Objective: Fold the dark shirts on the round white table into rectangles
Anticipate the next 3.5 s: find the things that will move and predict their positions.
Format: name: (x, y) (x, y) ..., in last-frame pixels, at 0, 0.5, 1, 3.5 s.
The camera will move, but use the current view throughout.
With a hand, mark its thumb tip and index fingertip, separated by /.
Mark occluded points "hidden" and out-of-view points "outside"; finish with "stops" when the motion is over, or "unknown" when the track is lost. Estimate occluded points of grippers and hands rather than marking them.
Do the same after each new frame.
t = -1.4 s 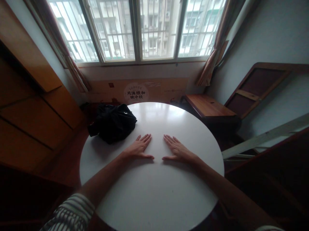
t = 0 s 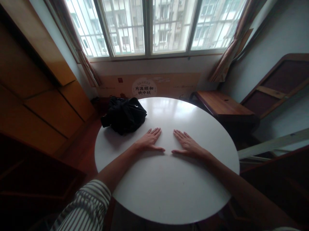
right hand: (173, 152)/(172, 132) (173, 152)/(172, 132) (174, 139)/(177, 142) (190, 148)/(192, 149)

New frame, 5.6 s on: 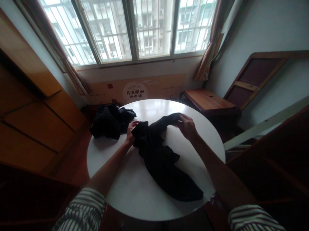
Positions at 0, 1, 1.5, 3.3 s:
black polo shirt: (160, 156) (161, 156) (157, 143) (159, 140)
left hand: (140, 125)/(139, 123) (143, 128)/(144, 124) (148, 132)/(150, 127) (145, 110)/(149, 109)
right hand: (176, 118)/(174, 117) (166, 127)/(167, 123) (170, 126)/(176, 118) (165, 109)/(162, 103)

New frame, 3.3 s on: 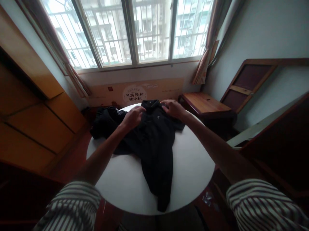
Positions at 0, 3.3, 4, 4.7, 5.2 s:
black polo shirt: (154, 141) (163, 154) (158, 154) stops
left hand: (142, 113)/(146, 112) (150, 140)/(150, 133) (136, 131)/(133, 124) (138, 116)/(138, 117) (141, 127)/(140, 122)

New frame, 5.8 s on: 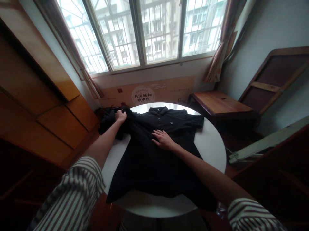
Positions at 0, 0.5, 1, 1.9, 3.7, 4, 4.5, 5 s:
black polo shirt: (161, 155) (163, 153) (162, 148) (159, 157) (166, 157) (168, 157) stops
left hand: (124, 111)/(123, 112) (145, 192)/(150, 175) (124, 182)/(136, 177) (110, 188)/(114, 190) (128, 165)/(126, 169) (144, 125)/(143, 126) (152, 115)/(150, 116) (151, 110)/(150, 108)
right hand: (152, 140)/(151, 134) (153, 147)/(151, 143) (184, 194)/(175, 191) unknown

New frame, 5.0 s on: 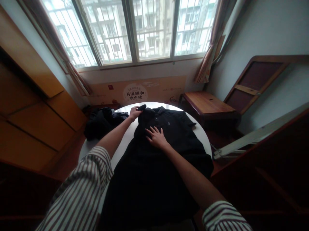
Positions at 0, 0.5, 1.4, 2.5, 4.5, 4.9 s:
black polo shirt: (158, 160) (158, 161) (160, 159) (155, 155) (162, 155) (163, 156)
left hand: (143, 111)/(141, 108) (134, 109)/(132, 107) (150, 115)/(147, 113) (123, 116)/(121, 117) (133, 198)/(139, 178) (117, 196)/(126, 195)
right hand: (146, 137)/(146, 129) (146, 137)/(146, 130) (146, 137)/(146, 131) (163, 110)/(161, 107) (202, 167)/(204, 164) (208, 187)/(205, 177)

